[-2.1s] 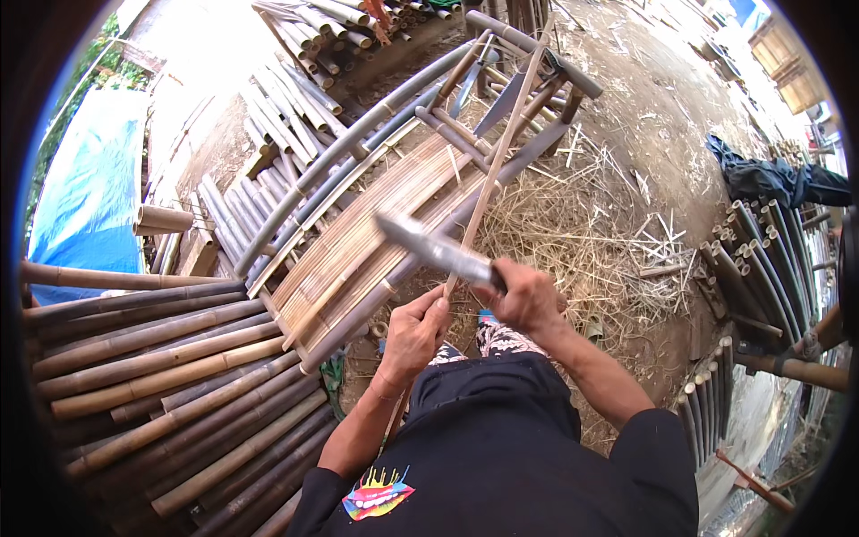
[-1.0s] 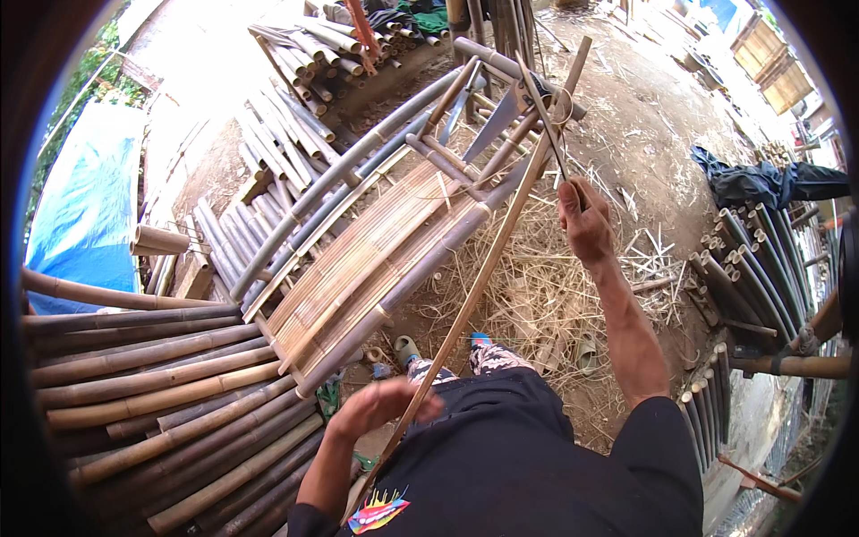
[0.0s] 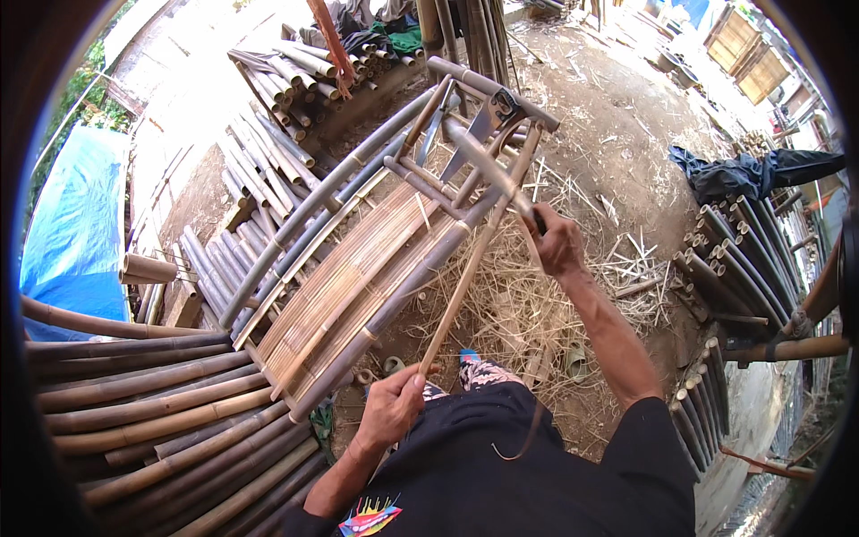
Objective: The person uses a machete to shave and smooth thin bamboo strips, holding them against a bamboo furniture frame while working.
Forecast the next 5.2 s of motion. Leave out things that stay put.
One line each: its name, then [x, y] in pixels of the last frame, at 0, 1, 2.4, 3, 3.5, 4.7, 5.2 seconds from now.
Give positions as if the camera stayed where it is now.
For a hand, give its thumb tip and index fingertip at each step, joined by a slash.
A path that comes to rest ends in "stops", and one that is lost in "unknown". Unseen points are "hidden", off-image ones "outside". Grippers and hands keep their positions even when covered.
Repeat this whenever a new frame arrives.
machete: [502, 183] [450, 264] [441, 276] [470, 216] [487, 215] [433, 103] [383, 111]
thin bamboo strip: [464, 282] [447, 288] [443, 303] [438, 294] [481, 299] [299, 230] [277, 223]
left hand: [422, 374]/[437, 367] [429, 356]/[428, 337] [408, 369]/[427, 350] [403, 375]/[417, 366] [442, 378]/[451, 363] [329, 234]/[328, 233] [305, 231]/[298, 256]
right hand: [523, 220]/[534, 227] [475, 291]/[498, 290] [468, 304]/[487, 291] [502, 254]/[516, 256] [513, 261]/[530, 258] [417, 109]/[418, 115] [369, 125]/[377, 130]

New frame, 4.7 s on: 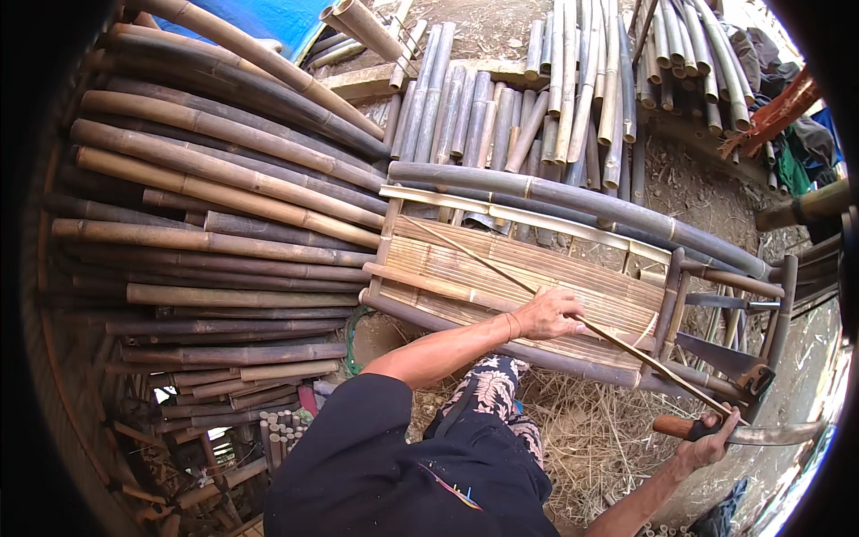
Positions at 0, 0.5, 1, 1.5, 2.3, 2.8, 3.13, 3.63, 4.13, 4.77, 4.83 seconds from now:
machete: [741, 434] [740, 371] [678, 361] [635, 305] [645, 304] [655, 291] [661, 287] [655, 292] [554, 289] [416, 207] [413, 213]
thin bamboo strip: [570, 314] [564, 264] [589, 254] [569, 251] [561, 253] [554, 250] [553, 253] [530, 243] [492, 234] hidden hidden
left hand: [580, 330]/[581, 315] [570, 281]/[534, 276] [576, 254]/[554, 257] [572, 252]/[549, 255] [573, 266]/[569, 245] [553, 265]/[548, 240] [547, 267]/[541, 247] [551, 271]/[544, 248] [448, 314]/[431, 301] [435, 300]/[418, 277] [435, 302]/[418, 278]
right hand: [738, 413]/[735, 402] [725, 348]/[719, 351] [689, 332]/[719, 337] [619, 325]/[635, 310] [635, 322]/[649, 312] [657, 309]/[659, 301] [667, 292]/[669, 294] [651, 314]/[655, 302] [550, 307]/[559, 287] [412, 216]/[418, 209] [410, 218]/[417, 211]

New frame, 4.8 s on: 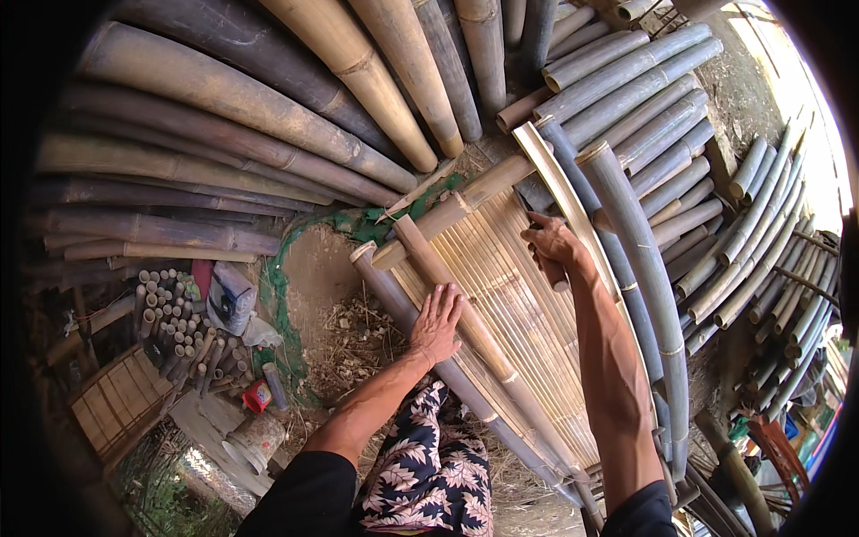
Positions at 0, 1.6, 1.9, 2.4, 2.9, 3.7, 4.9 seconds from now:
machete: [536, 217] [429, 506] [438, 504] outside outside outside outside
wide brown bamboo slat: [486, 346] [488, 354] [502, 369] outside outside outside outside
left hand: [459, 342]/[459, 295] [424, 234]/[426, 242] [403, 260]/[425, 238] outside outside outside outside
right hand: [532, 230]/[537, 213] [405, 516]/[425, 521] [407, 513]/[428, 517] outside outside outside outside

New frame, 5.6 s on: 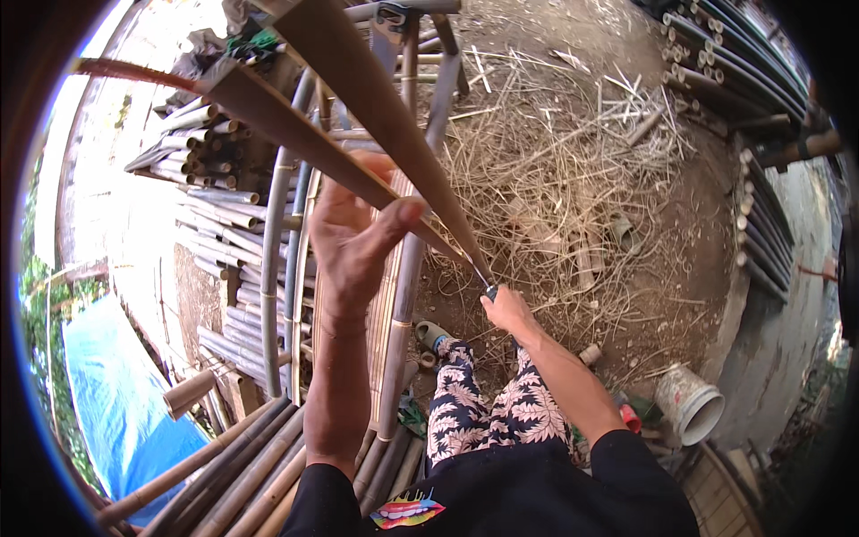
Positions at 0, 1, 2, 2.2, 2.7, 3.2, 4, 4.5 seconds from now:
machete: [485, 282] [451, 234] [506, 257] [508, 260] [579, 267] [587, 321] [603, 324] [652, 351]
wide brown bamboo slat: [396, 134] [454, 234] [454, 240] [435, 250] [384, 342] [347, 361] [272, 399] [495, 255]
narrow split bamboo sliver: [336, 161] [379, 275] [406, 276] [395, 286] [365, 331] [414, 331] [427, 224] [427, 224]
left hand: [419, 208]/[390, 172] [358, 213]/[367, 215] [363, 214]/[374, 229] [333, 246]/[348, 261] [221, 420]/[229, 416] [330, 426]/[338, 417] [280, 368]/[275, 357] [513, 217]/[511, 215]
right hand: [484, 307]/[500, 302] [477, 275]/[489, 268] [511, 283]/[516, 284] [500, 283]/[500, 287] [576, 294]/[578, 299] [594, 349]/[602, 354] [600, 361]/[610, 362] [643, 352]/[651, 347]

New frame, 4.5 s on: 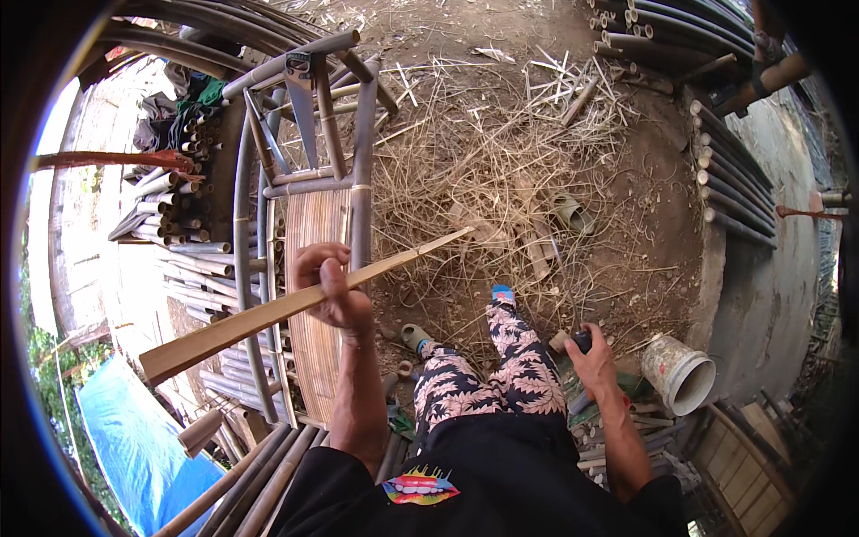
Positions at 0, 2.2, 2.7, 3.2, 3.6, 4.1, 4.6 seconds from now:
machete: [581, 336] [462, 237] [466, 230] [535, 237] [500, 248] [470, 229] [325, 244]
wide brown bamboo slat: [322, 291] hidden hidden [358, 311] [328, 318] [358, 325] [325, 315]
right hand: [569, 339]/[583, 331] [475, 252]/[482, 253] [476, 246]/[481, 245] [534, 253]/[540, 257] [476, 253]/[461, 246] [431, 241]/[431, 246] [367, 292]/[394, 249]

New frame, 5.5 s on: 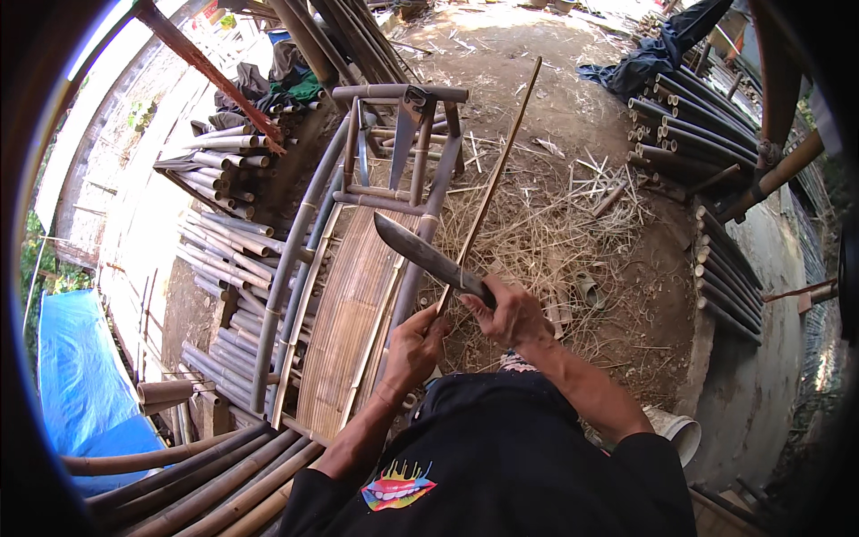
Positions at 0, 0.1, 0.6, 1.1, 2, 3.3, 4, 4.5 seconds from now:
machete: [443, 266] [436, 309] [484, 250] [513, 211] [655, 146] [537, 181] [604, 153] [432, 291]
wide brown bamboo slat: [463, 258] [460, 276] [472, 284] [487, 284] [452, 319] [491, 274] [503, 304] [450, 260]
left hand: [442, 323]/[444, 313] [439, 332]/[442, 321] [427, 381]/[429, 367] [413, 404]/[416, 386] [382, 445]/[388, 438] [420, 384]/[431, 367] [397, 431]/[410, 416] [420, 293]/[438, 312]
right hand: [463, 304]/[485, 298] [463, 313]/[484, 303] [505, 277]/[523, 273] [538, 246]/[549, 258] [656, 162]/[657, 188] [554, 221]/[556, 239] [616, 182]/[621, 199] [459, 308]/[481, 289]

